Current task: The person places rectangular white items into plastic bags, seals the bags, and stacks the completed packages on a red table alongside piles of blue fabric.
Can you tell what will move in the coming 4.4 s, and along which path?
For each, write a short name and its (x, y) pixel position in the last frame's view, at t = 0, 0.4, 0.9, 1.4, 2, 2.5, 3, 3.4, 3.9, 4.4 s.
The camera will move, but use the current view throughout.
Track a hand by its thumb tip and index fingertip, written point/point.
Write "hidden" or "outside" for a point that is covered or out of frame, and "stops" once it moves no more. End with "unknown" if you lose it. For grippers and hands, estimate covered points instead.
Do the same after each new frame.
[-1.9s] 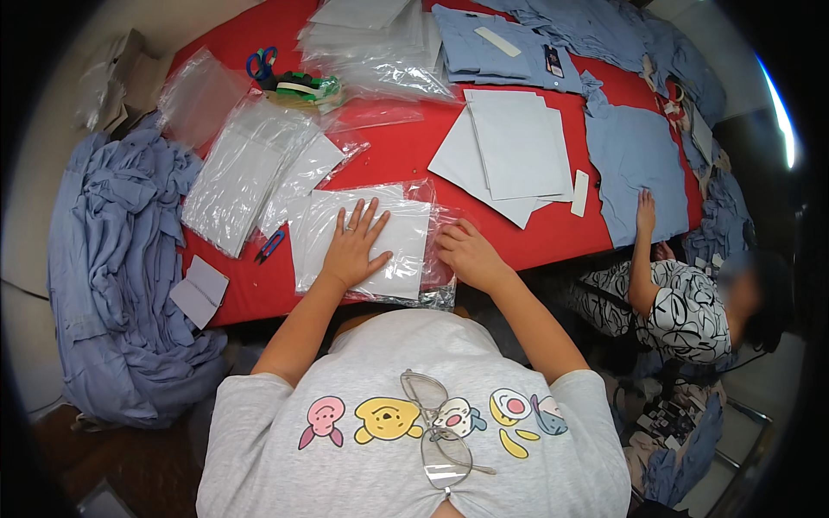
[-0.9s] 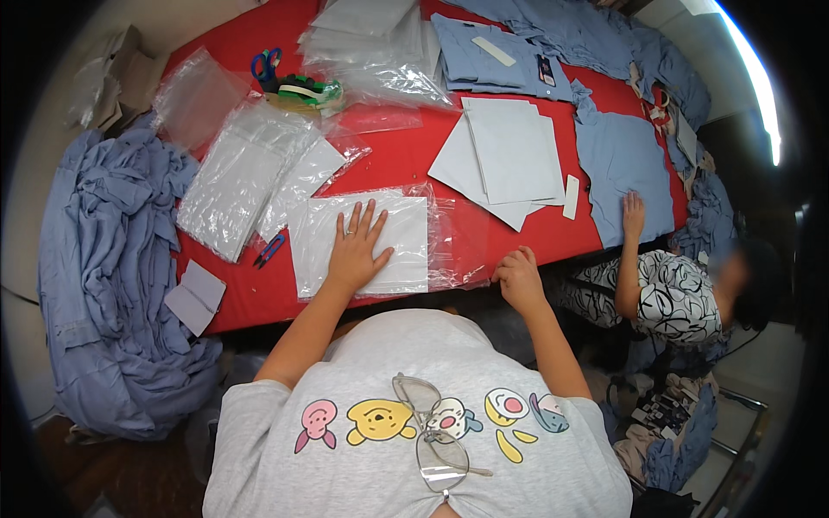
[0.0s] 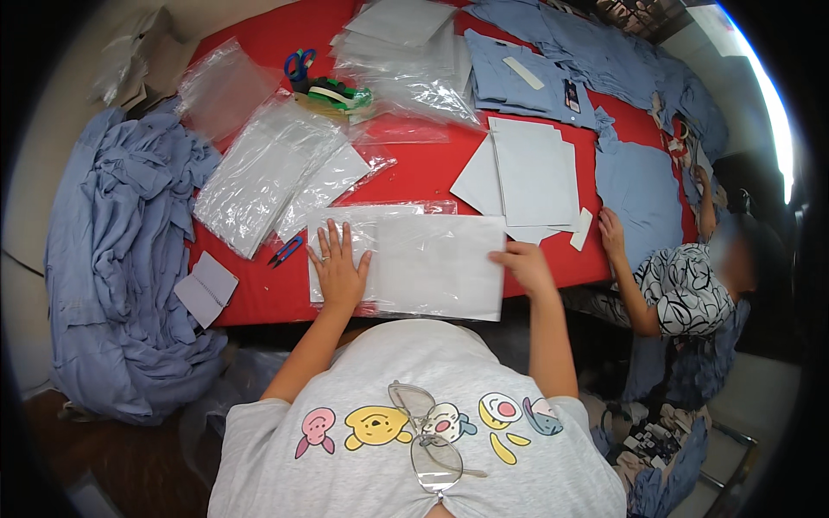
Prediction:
clear plastic bag: (395, 265) (404, 268) (394, 260) (396, 258) (391, 256) (372, 254) (244, 52) outside (233, 47) (223, 96)
white paper sheet: (438, 265) (552, 196) (521, 168) stops
left hand: (370, 253)/(346, 223) (390, 260)/(373, 223) (441, 283)/(449, 245) (447, 266)/(452, 230) (447, 271)/(457, 236) (406, 247)/(411, 188) (243, 101)/(247, 101) (272, 53)/(269, 62) (212, 99)/(208, 88) (188, 101)/(181, 101)
right hand: (495, 256)/(497, 258) (585, 226)/(583, 230) (485, 295)/(487, 302) (470, 286)/(477, 281) (463, 285)/(470, 270) (440, 280)/(441, 274) (289, 92)/(298, 67) outside (209, 27)/(204, 25) (262, 79)/(264, 72)

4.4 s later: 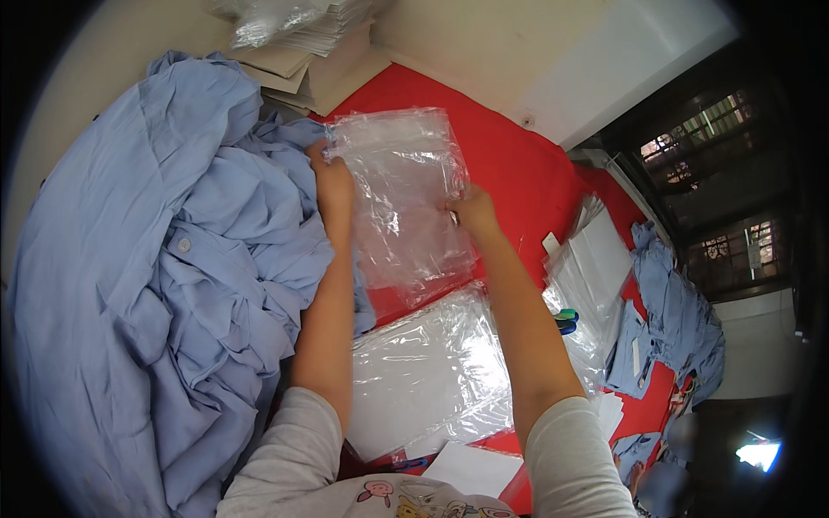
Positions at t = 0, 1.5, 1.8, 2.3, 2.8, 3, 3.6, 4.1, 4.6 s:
clear plastic bag: (399, 197) (417, 209) stops
clear plastic bag: (477, 471) (470, 475) (467, 475) (466, 479) (469, 483) (477, 492) (470, 483) (460, 476) (479, 487)
white paper sheet: (473, 471) (463, 473) (458, 473) (459, 478) (459, 479) (458, 478) (457, 476) (464, 480) (488, 498)
left hand: (348, 155)/(334, 138) (426, 455)/(422, 448) (420, 445)/(423, 425) (473, 475)/(489, 452) (471, 475)/(488, 453) unknown
right hand: (446, 206)/(448, 194) (518, 477)/(521, 473) (511, 472)/(533, 460) (516, 463)/(521, 457) (534, 479)/(539, 474) (520, 494)/(521, 486) (532, 483)/(532, 475) (489, 473)/(486, 474) (506, 502)/(503, 492)

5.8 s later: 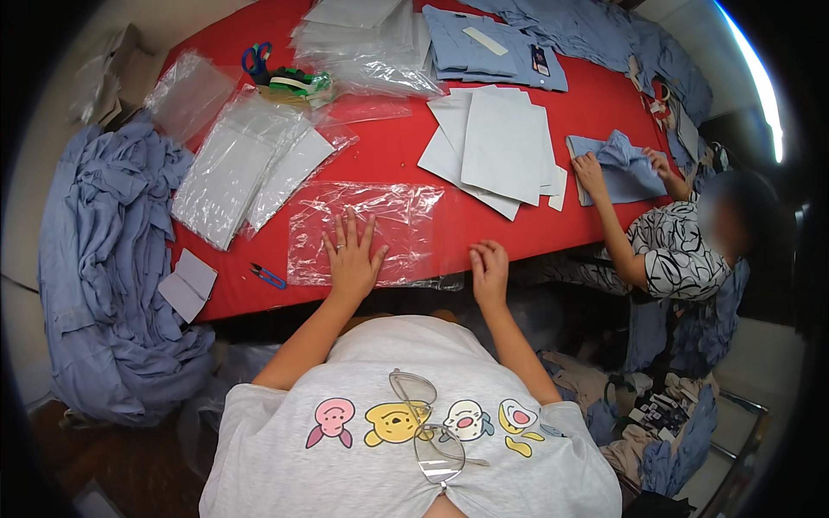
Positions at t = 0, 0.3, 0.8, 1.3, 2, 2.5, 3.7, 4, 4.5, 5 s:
clear plastic bag: (367, 234) (367, 233) (362, 232) (363, 223) (212, 86) (211, 94) (192, 95) stops
clear plastic bag: (293, 174) (293, 174) (293, 174) (293, 174) (293, 174) (281, 179) (350, 228) stops
white paper sheet: (289, 176) (289, 176) (289, 176) (289, 176) (289, 176) (274, 182) (339, 226) stops
left hand: (385, 249)/(372, 216) (412, 256)/(410, 222) (416, 262)/(425, 228) (328, 204)/(331, 177) (173, 104)/(158, 106) (195, 107)/(183, 93) (378, 243)/(382, 205) (377, 240)/(379, 200) unknown
right hand: (474, 249)/(479, 248) (436, 259)/(444, 250) (432, 232)/(444, 219) (379, 200)/(372, 194) (312, 161)/(316, 147) (297, 134)/(305, 133) (413, 199)/(412, 195) (456, 212)/(455, 206) (433, 272)/(423, 269) (421, 215)/(413, 216)

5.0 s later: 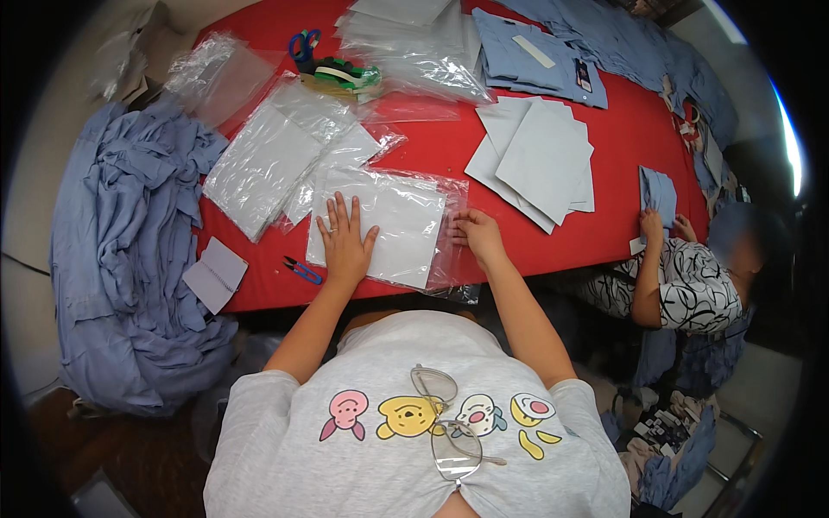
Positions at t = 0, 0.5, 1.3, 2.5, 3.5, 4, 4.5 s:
clear plastic bag: (392, 229) (397, 228) (391, 225) (386, 225) (237, 80) (232, 88) (252, 87)
white paper sheet: (378, 228) (415, 230) (539, 143) stops
clear plastic bag: hidden hidden (380, 219) (380, 219) (365, 219) (400, 242) (406, 247)
white paper sheet: hidden hidden (369, 222) (369, 222) (339, 214) (382, 236) (389, 241)
left hand: (375, 226)/(353, 195) (374, 226)/(348, 198) (426, 251)/(419, 215) (396, 256)/(389, 215) (207, 94)/(211, 92) (176, 94)/(166, 84) (259, 108)/(239, 94)
right hand: (460, 220)/(452, 220) (470, 233)/(478, 240) (501, 221)/(509, 221) (451, 248)/(466, 227) (373, 167)/(374, 138) (453, 227)/(459, 205) (463, 214)/(465, 200)

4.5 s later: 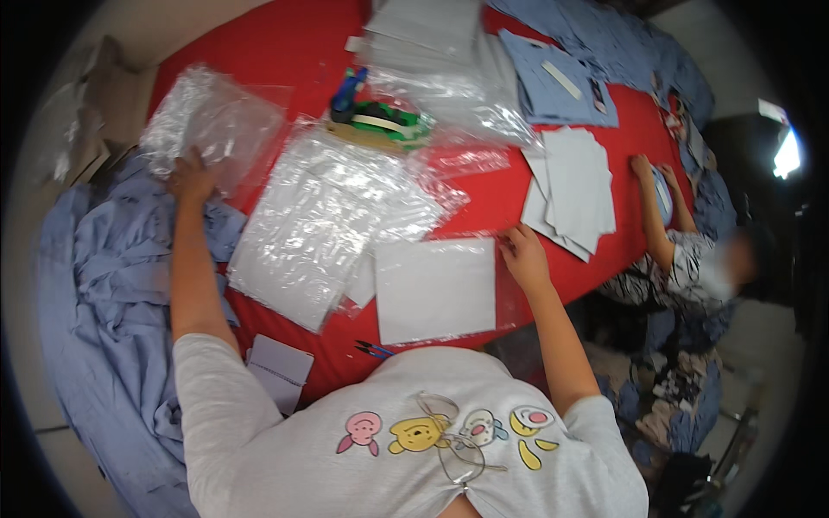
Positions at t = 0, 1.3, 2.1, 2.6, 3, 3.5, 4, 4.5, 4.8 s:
clear plastic bag: (218, 132) (197, 140) stops
clear plastic bag: (447, 287) (434, 286) (429, 277) (443, 276) (444, 275) (445, 274) (446, 273) (442, 280) (435, 282)
white paper sheet: (435, 289) (428, 290) (421, 282) (421, 281) (422, 281) (542, 235) (567, 179) stops
left hand: (233, 157)/(202, 142) (445, 292)/(443, 248) (440, 282)/(433, 241) (435, 283)/(427, 240) unknown
right hand: (506, 253)/(507, 239) (514, 238)/(516, 237) (496, 263)/(500, 261) (520, 244)/(513, 237) (473, 252)/(467, 253) (586, 231)/(585, 231) (531, 238)/(532, 246) (490, 294)/(493, 281) (525, 273)/(527, 248)

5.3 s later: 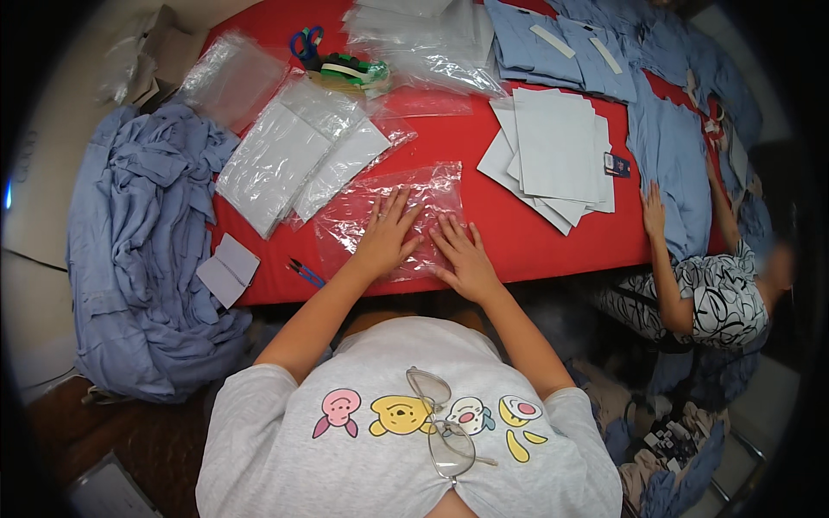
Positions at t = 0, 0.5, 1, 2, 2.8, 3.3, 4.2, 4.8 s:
clear plastic bag: (391, 225) (394, 233) (242, 98) (244, 81) (247, 83) (231, 80) stops
clear plastic bag: (346, 164) (346, 164) (337, 172) (348, 200) (368, 219) (366, 219) (377, 223) (382, 224)
white paper sheet: (342, 167) (342, 167) (333, 176) (337, 204) (359, 219) (358, 221) (366, 223) (366, 225)
left hand: (421, 239)/(422, 200) (408, 195)/(410, 170) (198, 94)/(196, 103) (261, 90)/(239, 94) (255, 93)/(237, 83) (366, 214)/(359, 170) (387, 242)/(385, 197) (386, 244)/(384, 197)
right hand: (434, 266)/(440, 226) (496, 232)/(499, 219) (381, 168)/(383, 149) (417, 213)/(415, 193) (434, 192)/(429, 168) (437, 207)/(447, 201) (452, 258)/(449, 257) (429, 208)/(431, 214)

